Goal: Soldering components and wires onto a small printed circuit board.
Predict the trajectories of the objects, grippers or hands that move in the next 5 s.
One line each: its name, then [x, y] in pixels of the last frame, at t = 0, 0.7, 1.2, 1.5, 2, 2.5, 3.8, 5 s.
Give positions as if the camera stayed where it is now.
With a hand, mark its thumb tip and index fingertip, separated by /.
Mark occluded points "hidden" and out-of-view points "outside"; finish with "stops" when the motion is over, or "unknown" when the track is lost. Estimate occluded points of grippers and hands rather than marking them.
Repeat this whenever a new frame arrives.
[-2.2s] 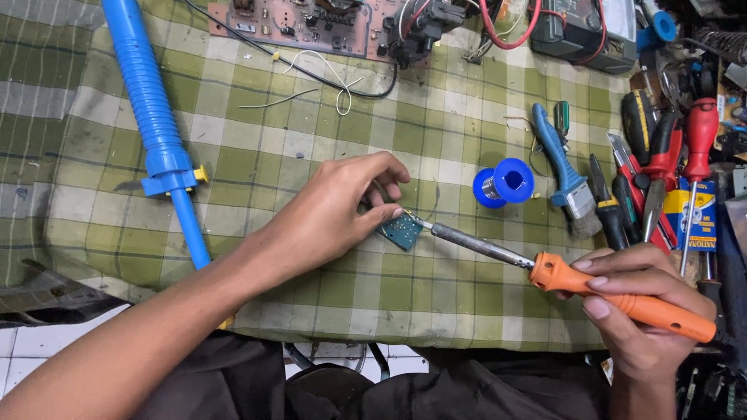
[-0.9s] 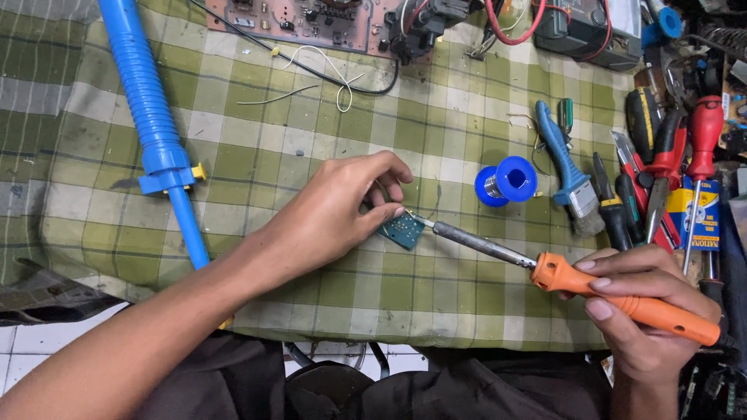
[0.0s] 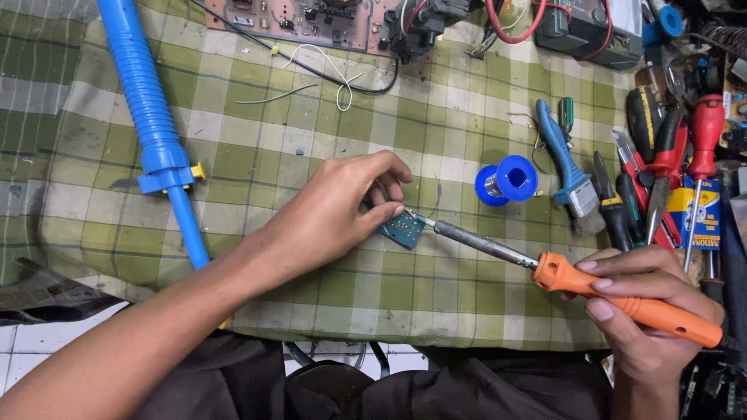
orange-handled soldering iron: [561, 274] [567, 274] [581, 276] [587, 278] [589, 277] [587, 279] [560, 277] [558, 277]
right hand: [592, 296]/[597, 285] [597, 298]/[605, 285] [614, 302]/[622, 288] [623, 305]/[629, 291] [625, 302]/[635, 292] [623, 305]/[631, 292] [586, 301]/[595, 287] [586, 301]/[594, 287]

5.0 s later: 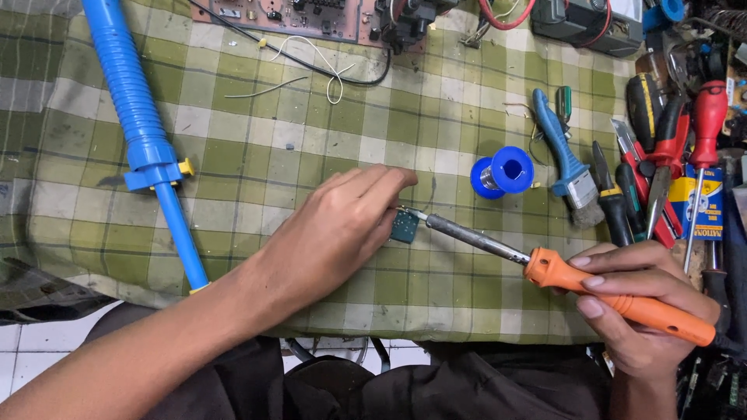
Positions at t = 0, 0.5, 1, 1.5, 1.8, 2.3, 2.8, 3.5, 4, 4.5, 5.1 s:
orange-handled soldering iron: [553, 271] [556, 271] [553, 272] [554, 272] [555, 272] [553, 270] [568, 269] [584, 269] [586, 269] [591, 269] [618, 272]
left hand: [388, 205]/[410, 185] [387, 206]/[410, 183] [386, 205]/[409, 182] [386, 203]/[409, 184] [388, 204]/[410, 184] [388, 202]/[411, 182] [388, 202]/[410, 183] [386, 206]/[410, 183] [385, 204]/[408, 184] [389, 209]/[408, 184] [390, 212]/[396, 181]
right hand: [581, 295]/[590, 281] [585, 295]/[594, 281] [581, 296]/[590, 282] [583, 296]/[592, 282] [584, 297]/[593, 283] [581, 295]/[590, 281] [600, 298]/[611, 282] [621, 297]/[630, 283] [621, 296]/[631, 286] [625, 297]/[636, 283] [642, 294]/[651, 283]

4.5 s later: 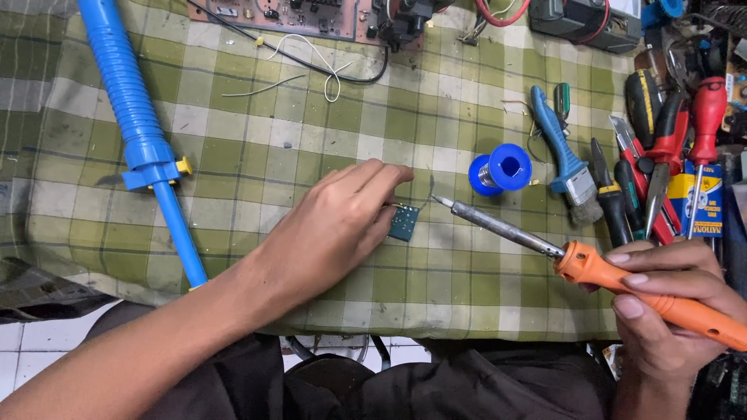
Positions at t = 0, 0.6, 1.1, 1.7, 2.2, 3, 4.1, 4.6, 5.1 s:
orange-handled soldering iron: [587, 266] [605, 265] outside outside outside outside stops
small green circuit board: [403, 223] [403, 224] [405, 227] [419, 221] [415, 226] [395, 224] [392, 210] [386, 195] [383, 192]
left hand: [386, 207]/[405, 182] [386, 210]/[392, 180] [372, 229]/[392, 209] [394, 225]/[387, 218] [396, 218]/[387, 208] [382, 205]/[381, 198] [366, 218]/[368, 203] [370, 227]/[371, 212] [365, 218]/[355, 195]
right hand: [621, 294]/[633, 280] [638, 291]/[648, 280] outside outside outside [469, 191]/[463, 167] [406, 218]/[397, 181] [456, 186]/[455, 144] [399, 208]/[395, 169]

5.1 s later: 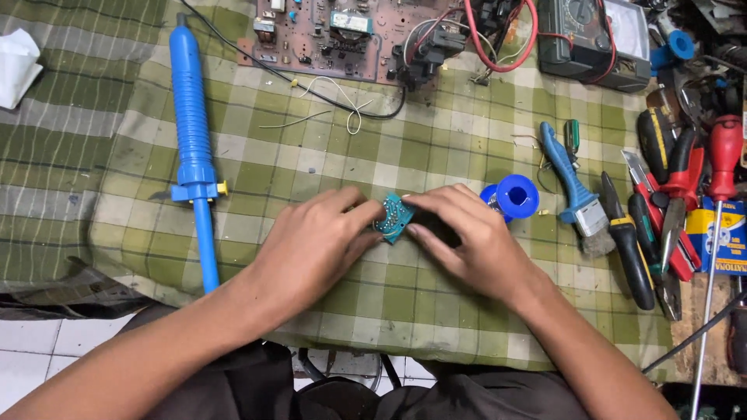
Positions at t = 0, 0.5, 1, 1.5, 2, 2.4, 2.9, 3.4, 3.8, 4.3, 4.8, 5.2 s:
small green circuit board: [393, 217] [404, 235] [404, 253] [406, 252] [414, 231] [413, 229] [417, 230] [421, 233] [419, 227] [417, 228] stops
left hand: [377, 241]/[368, 219] [381, 216]/[375, 211] [397, 241]/[392, 230] [394, 230]/[391, 222] [377, 233]/[387, 225] [364, 232]/[390, 227] [371, 224]/[386, 225] [399, 231]/[394, 222] [393, 228]/[390, 220] [389, 246]/[400, 235] [396, 243]/[383, 232] [395, 240]/[386, 232]
right hand: [407, 232]/[404, 197] [424, 231]/[420, 225] [416, 246]/[418, 223] [414, 272]/[415, 219] [420, 248]/[424, 206] [452, 237]/[454, 188] [488, 224]/[490, 179] [414, 261]/[427, 205] [421, 247]/[424, 203] [420, 252]/[427, 209] [424, 256]/[436, 224] [425, 250]/[440, 232]

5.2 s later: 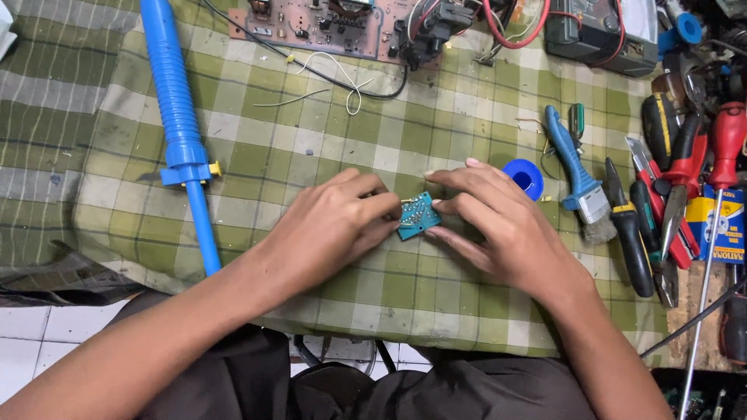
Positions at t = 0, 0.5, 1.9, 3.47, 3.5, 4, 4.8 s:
orange-handled soldering iron: outside outside outside outside outside outside [679, 243]
blue solder wire spool: [521, 182] [521, 182] [505, 204] [404, 234] [403, 234] [385, 217] [391, 228]
left hand: [396, 224]/[386, 216] [392, 222]/[401, 217] [407, 214]/[403, 188] [401, 266]/[398, 226] [400, 266]/[397, 227] [388, 244]/[390, 210] [371, 246]/[396, 214]
right hand: [428, 234]/[444, 216] [429, 236]/[443, 220] [493, 223]/[507, 168] outside outside outside [717, 277]/[737, 266]

